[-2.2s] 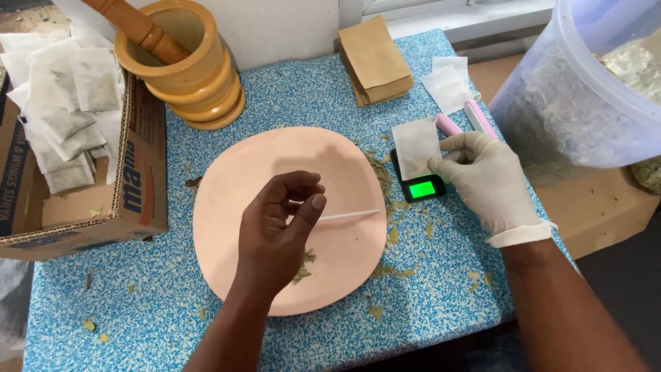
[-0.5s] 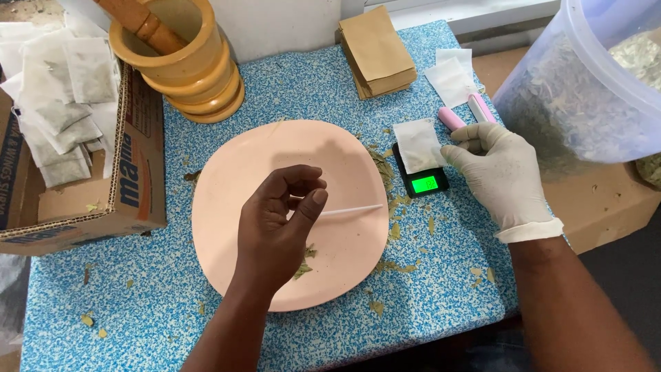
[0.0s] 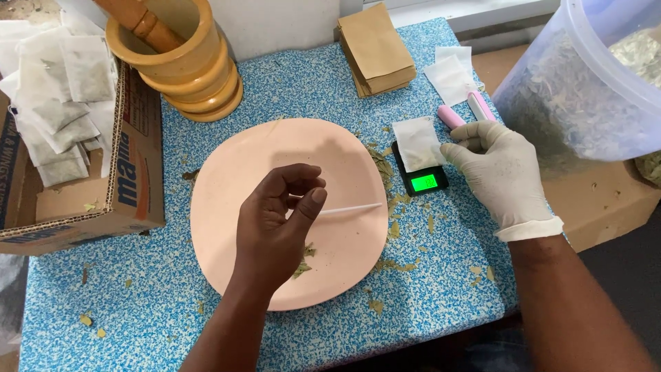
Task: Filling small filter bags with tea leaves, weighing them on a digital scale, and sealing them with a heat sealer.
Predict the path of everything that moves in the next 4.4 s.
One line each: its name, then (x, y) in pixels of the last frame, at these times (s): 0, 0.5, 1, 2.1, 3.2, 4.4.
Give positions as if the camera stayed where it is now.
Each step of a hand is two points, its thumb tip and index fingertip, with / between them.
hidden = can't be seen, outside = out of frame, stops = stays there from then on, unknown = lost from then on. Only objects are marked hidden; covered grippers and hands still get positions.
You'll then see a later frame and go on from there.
white filter bag with tea leaves: (417, 144) (417, 144) (417, 144) (417, 144) (417, 145) (311, 186)
left hand: (320, 194)/(317, 172) (321, 193)/(319, 173) (321, 195)/(319, 173) (320, 194)/(318, 173) (319, 194)/(316, 174) (318, 193)/(317, 188)
right hand: (443, 149)/(448, 142) (442, 149)/(448, 143) (443, 149)/(447, 143) (444, 148)/(450, 142) (440, 126)/(440, 101) (443, 157)/(418, 141)

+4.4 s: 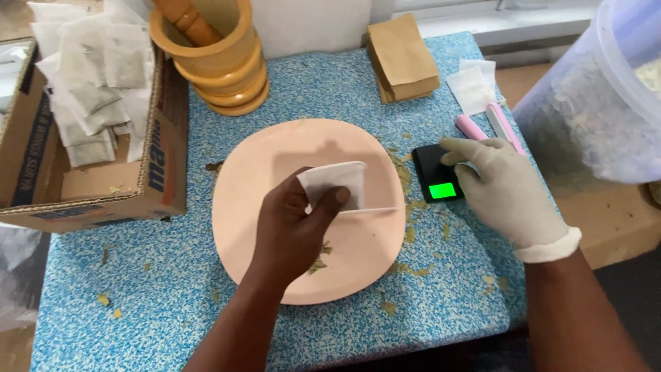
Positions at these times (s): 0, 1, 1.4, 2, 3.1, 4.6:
white filter bag with tea leaves: (335, 185) (335, 186) (334, 186) (334, 187) (340, 190) (440, 155)
left hand: (342, 192)/(340, 187) (345, 194)/(344, 186) (345, 194)/(345, 185) (345, 196)/(342, 186) (357, 200)/(354, 192) (351, 197)/(346, 170)
right hand: (464, 166)/(439, 148) (465, 166)/(434, 150) (467, 165)/(436, 149) (475, 178)/(454, 157) (366, 210)/(360, 178) (469, 149)/(473, 136)

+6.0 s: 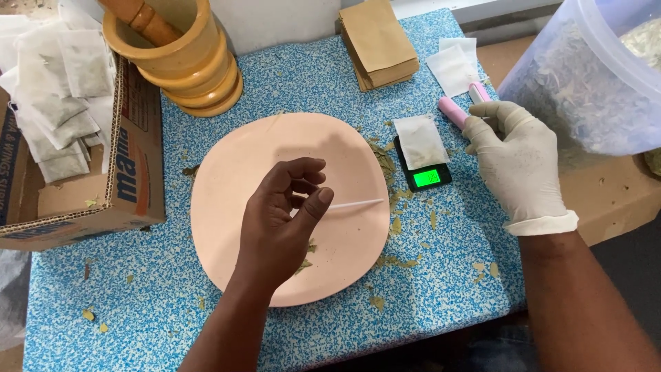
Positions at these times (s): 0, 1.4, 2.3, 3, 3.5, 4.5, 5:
white filter bag with tea leaves: (420, 142) (420, 142) (420, 142) (414, 143) (413, 146) (320, 186) (324, 187)
left hand: (327, 192)/(322, 166) (328, 192)/(323, 166) (328, 192)/(323, 166) (329, 193)/(324, 167) (331, 194)/(325, 167) (317, 189)/(313, 184) (320, 191)/(316, 186)
right hand: (451, 113)/(459, 117) (447, 112)/(456, 120) (447, 112)/(452, 123) (426, 124)/(417, 106) (438, 122)/(421, 95) (440, 146)/(415, 130) (447, 149)/(417, 134)

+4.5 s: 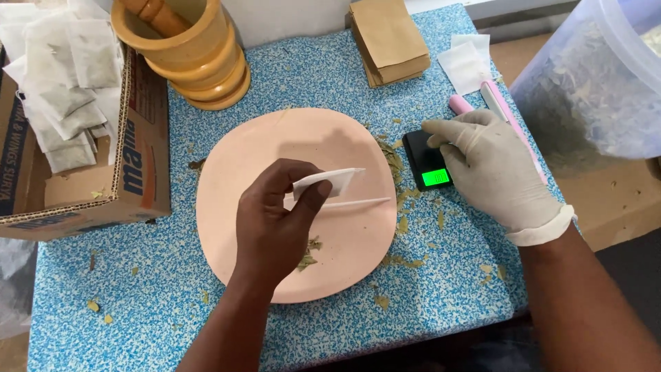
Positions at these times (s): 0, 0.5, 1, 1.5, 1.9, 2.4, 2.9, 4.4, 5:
white filter bag with tea leaves: (327, 183) (331, 184) (331, 183) (331, 183) (331, 185) (331, 185) (331, 185) (328, 180) (346, 188)
left hand: (325, 186)/(321, 181) (327, 189)/(323, 183) (327, 187)/(324, 184) (327, 189)/(324, 183) (327, 189)/(325, 182) (328, 190)/(324, 183) (328, 190)/(325, 183) (330, 185)/(330, 171) (347, 198)/(351, 186)
right hand: (450, 145)/(425, 128) (456, 149)/(427, 132) (455, 153)/(420, 133) (456, 152)/(420, 134) (462, 156)/(441, 115) (455, 171)/(446, 115) (457, 172)/(444, 116) (370, 178)/(363, 163) (358, 190)/(363, 170)

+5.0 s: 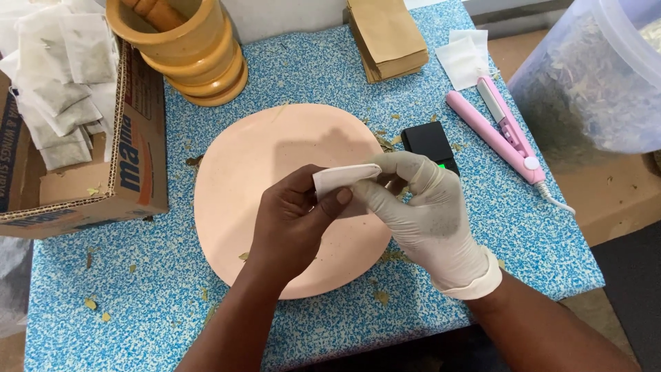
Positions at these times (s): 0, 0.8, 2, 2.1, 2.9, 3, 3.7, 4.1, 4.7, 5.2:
white filter bag with tea leaves: (345, 184) (349, 189) (419, 135) stops
left hand: (347, 194)/(351, 181) (354, 197)/(352, 189) (339, 189)/(339, 172) stops
right hand: (357, 185)/(363, 166) (361, 184)/(367, 164) (448, 121)/(445, 98) (452, 114)/(448, 99) (451, 97)/(462, 90) stops

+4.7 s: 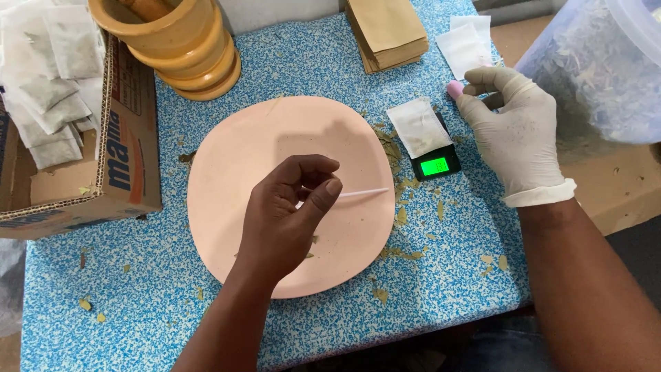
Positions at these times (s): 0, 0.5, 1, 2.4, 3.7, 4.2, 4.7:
white filter bag with tea leaves: (418, 126) (418, 126) (418, 126) (385, 125) (242, 214) (263, 227) (265, 206)
white plastic spoon: (346, 194) (346, 194) (346, 194) (346, 194) (320, 168) (315, 201) (309, 199)
left hand: (335, 185)/(336, 168) (335, 185)/(336, 168) (335, 185)/(336, 168) (330, 184)/(318, 148) (223, 209)/(236, 212) (253, 222)/(263, 206) (250, 237)/(235, 186)
right hand: (451, 87)/(461, 81) (452, 86)/(461, 81) (453, 87)/(462, 82) (402, 107)/(384, 82) (369, 164)/(363, 150) (354, 189)/(346, 177) (356, 196)/(347, 176)

